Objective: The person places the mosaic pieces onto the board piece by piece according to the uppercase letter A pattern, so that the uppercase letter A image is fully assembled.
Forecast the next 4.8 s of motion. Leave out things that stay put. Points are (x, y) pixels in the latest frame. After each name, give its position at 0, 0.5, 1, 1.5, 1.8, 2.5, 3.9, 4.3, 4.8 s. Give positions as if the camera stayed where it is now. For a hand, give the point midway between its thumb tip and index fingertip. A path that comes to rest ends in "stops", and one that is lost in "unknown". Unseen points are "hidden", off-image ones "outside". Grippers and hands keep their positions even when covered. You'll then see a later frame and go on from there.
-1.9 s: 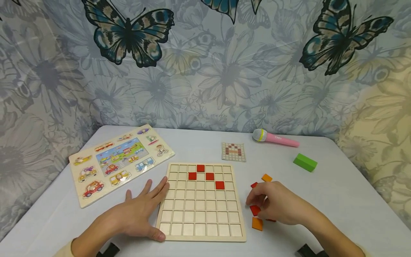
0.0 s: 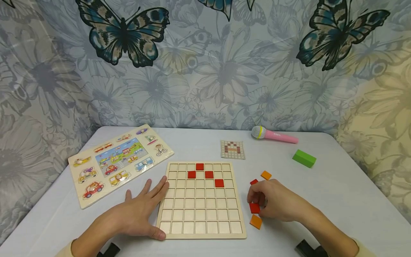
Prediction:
red square mosaic tile: (254, 208) (254, 207) (252, 203) (246, 195) (238, 192) (215, 187) (196, 187) (192, 187) (189, 185)
right hand: (261, 211) (263, 210) (260, 205) (253, 197) (244, 194) (222, 191) (204, 188) (200, 188) (196, 186)

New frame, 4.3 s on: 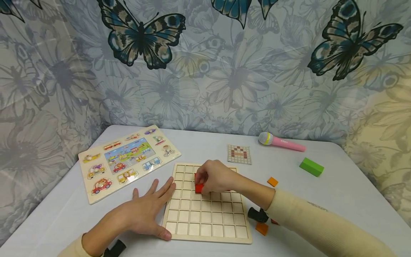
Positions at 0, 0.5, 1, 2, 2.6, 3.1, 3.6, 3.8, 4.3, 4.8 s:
red square mosaic tile: (199, 188) (196, 187) (193, 186) (187, 185) stops
right hand: (207, 190) (203, 189) (200, 188) (193, 188) (193, 188) (195, 184) (210, 175) (218, 176) (244, 179) (263, 185)

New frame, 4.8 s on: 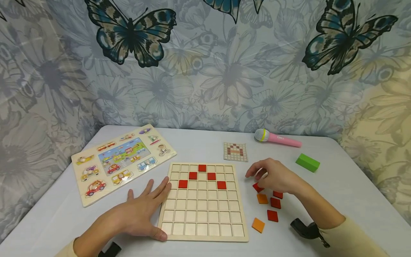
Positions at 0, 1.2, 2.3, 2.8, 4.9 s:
red square mosaic tile: (258, 187) (256, 185) (243, 184) (233, 188) (222, 193)
right hand: (259, 182) (262, 188) (249, 186) (240, 190) (228, 196)

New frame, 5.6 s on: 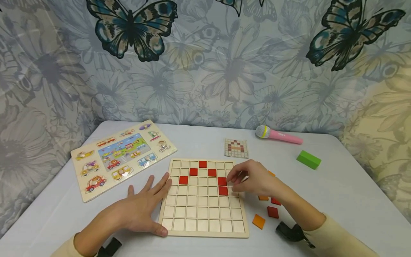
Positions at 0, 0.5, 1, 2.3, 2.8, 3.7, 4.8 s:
red square mosaic tile: (279, 190) (279, 190) (279, 190) (279, 189) (279, 188) (272, 182) (247, 176)
right hand: (237, 187) (253, 182) (275, 177) (285, 191) (286, 191) (279, 185) (255, 178)

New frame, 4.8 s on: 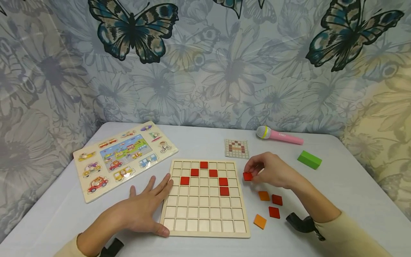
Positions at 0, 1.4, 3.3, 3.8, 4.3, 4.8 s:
red square mosaic tile: (248, 176) (218, 182) (184, 190) stops
right hand: (256, 178) (226, 184) (191, 193) (190, 193) (191, 190) (196, 187)

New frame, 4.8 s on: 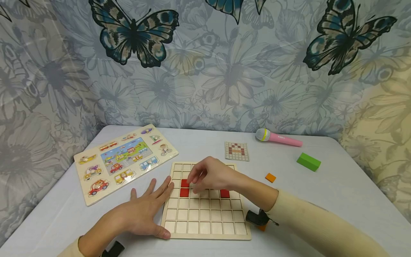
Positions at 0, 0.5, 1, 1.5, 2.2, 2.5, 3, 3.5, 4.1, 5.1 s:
right hand: (197, 189) (207, 187) (218, 185) (239, 180) (272, 192) (281, 197) (284, 201) (284, 203) (283, 204) (282, 200)

